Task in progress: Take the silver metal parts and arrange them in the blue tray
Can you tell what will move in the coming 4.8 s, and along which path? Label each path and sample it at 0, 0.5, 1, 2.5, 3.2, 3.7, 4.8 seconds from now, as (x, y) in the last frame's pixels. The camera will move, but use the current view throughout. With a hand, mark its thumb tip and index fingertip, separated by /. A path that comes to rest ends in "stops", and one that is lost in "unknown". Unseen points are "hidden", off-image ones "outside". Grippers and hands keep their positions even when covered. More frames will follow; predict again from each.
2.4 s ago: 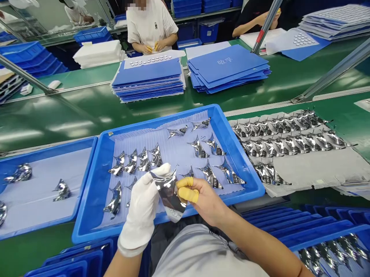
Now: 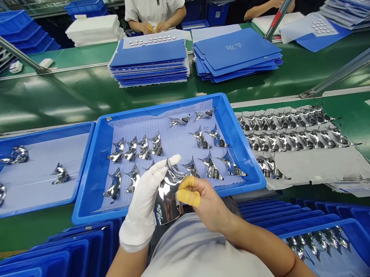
curved silver metal part: (169, 195) (166, 205) (168, 198) (175, 194) (177, 188) (176, 180) (182, 172)
left hand: (163, 166)/(171, 157) (171, 180)/(176, 170) (160, 172)/(164, 163) (168, 167)/(170, 159) (167, 190)/(172, 180) (169, 175)/(167, 161) (179, 163)/(177, 153)
right hand: (174, 194)/(182, 199) (169, 207)/(177, 210) (176, 198)/(180, 202) (180, 188)/(184, 193) (186, 186)/(178, 195) (185, 189)/(177, 184) (226, 128)/(228, 124)

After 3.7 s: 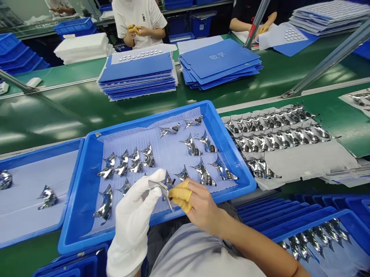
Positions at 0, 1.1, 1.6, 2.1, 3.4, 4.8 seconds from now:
curved silver metal part: (164, 193) (171, 184) (168, 193) (158, 202) (159, 203) (160, 192)
left hand: (157, 189)/(154, 175) (166, 176)/(165, 164) (159, 184)/(163, 173) (151, 192)/(155, 181) (155, 191)/(157, 181) (151, 184)/(151, 173)
right hand: (173, 202)/(164, 198) (215, 132)/(217, 129) (233, 140)/(226, 133) (171, 197)/(159, 196) (170, 199)/(157, 197) (241, 140)/(236, 134)

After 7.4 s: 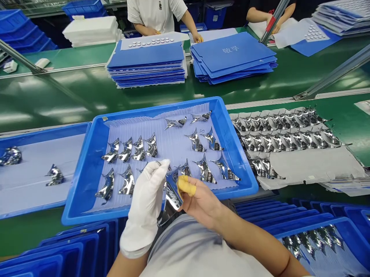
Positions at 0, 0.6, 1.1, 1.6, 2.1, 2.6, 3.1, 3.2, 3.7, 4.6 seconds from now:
curved silver metal part: (171, 197) (168, 199) (168, 198) (171, 189) (171, 194) (155, 151) (165, 146) stops
curved silver metal part: (195, 141) (195, 141) (195, 141) (195, 141) (195, 141) (195, 141) (195, 141) (195, 141) (195, 138) (171, 178)
left hand: (168, 163)/(169, 163) (166, 167)/(176, 162) (159, 172)/(165, 159) (162, 188)/(157, 171) (168, 167)/(169, 159) (152, 134)/(149, 140) (168, 131)/(160, 138) (170, 129)/(163, 135) (196, 128)/(191, 131) (177, 194)/(169, 155)
right hand: (177, 182)/(181, 191) (171, 196)/(179, 198) (174, 195)/(180, 196) (175, 195)/(176, 197) (178, 189)/(182, 192) (184, 176)/(177, 175) (184, 181)/(175, 180) (183, 181)/(175, 180) (186, 177)/(178, 178) (178, 186)/(181, 192)

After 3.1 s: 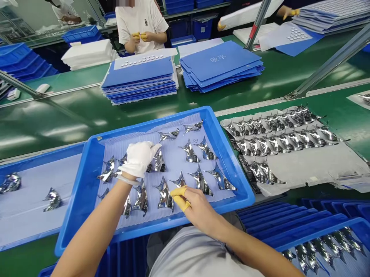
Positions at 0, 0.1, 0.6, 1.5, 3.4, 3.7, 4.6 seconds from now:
curved silver metal part: (190, 152) (190, 152) (186, 150) (159, 199) (274, 172) (277, 169) (277, 173)
curved silver metal part: (169, 135) (169, 135) (169, 135) (169, 135) (169, 135) (169, 135) (168, 206)
left hand: (160, 145)/(154, 152) (162, 143)/(156, 149) (186, 140)/(183, 143) (165, 217)/(158, 173) unknown
right hand: (176, 197)/(168, 197) (176, 197)/(168, 197) (178, 193)/(171, 194) (164, 210)/(168, 214) (278, 170)/(280, 173) (278, 169)/(279, 172) (176, 193)/(172, 201)

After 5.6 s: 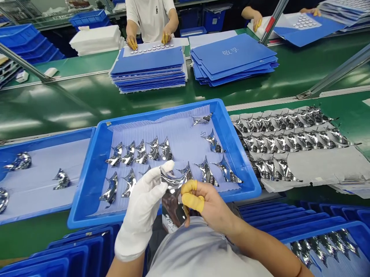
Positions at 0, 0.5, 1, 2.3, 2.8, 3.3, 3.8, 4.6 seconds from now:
curved silver metal part: (175, 196) (172, 202) (172, 198) (169, 202) (173, 189) (170, 194) (174, 195) (177, 146)
right hand: (179, 196)/(182, 203) (178, 188)/(183, 198) (179, 186)/(182, 195) (171, 204)/(179, 203) (181, 196)/(184, 198) (182, 200)/(180, 204) (183, 190)/(186, 194) (189, 179)/(183, 178)

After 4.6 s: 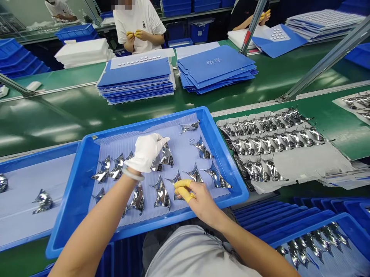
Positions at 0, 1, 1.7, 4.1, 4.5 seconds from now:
curved silver metal part: (202, 148) (194, 163) (159, 196) (288, 168) hidden
left hand: (169, 136)/(164, 143) (185, 140)/(184, 142) (160, 210)/(157, 171) (151, 181)/(156, 173) (149, 185)/(152, 176)
right hand: (177, 189)/(172, 189) (183, 179)/(179, 180) (163, 208)/(167, 212) (218, 127)/(214, 127) (189, 127)/(186, 131)

